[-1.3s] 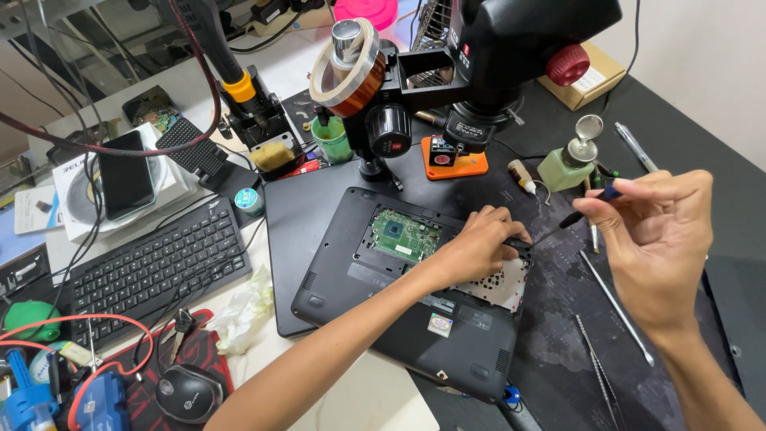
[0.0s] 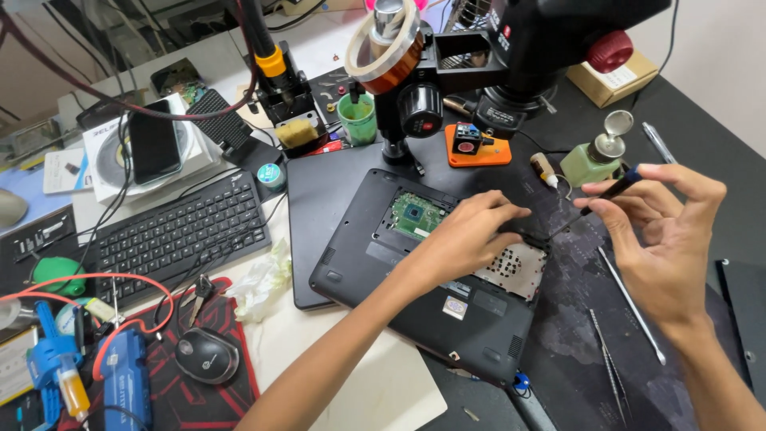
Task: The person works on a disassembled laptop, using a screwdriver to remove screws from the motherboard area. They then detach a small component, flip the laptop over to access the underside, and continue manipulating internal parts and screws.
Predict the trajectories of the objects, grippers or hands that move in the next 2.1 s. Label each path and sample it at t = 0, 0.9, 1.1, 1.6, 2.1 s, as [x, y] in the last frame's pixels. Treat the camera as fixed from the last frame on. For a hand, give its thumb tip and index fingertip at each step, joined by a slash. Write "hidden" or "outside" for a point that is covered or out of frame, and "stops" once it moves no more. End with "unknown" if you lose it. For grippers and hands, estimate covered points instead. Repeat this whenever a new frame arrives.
black screwdriver with blue cap: [602, 199] [457, 229] [427, 257] hidden hidden
left hand: [517, 242]/[525, 214] [392, 286]/[397, 258] [381, 280]/[383, 266] [383, 252]/[386, 237] [412, 246]/[413, 236]
right hand: [600, 206]/[649, 171] [467, 257]/[456, 221] [440, 279]/[435, 249] [421, 292]/[414, 265] [432, 287]/[430, 256]

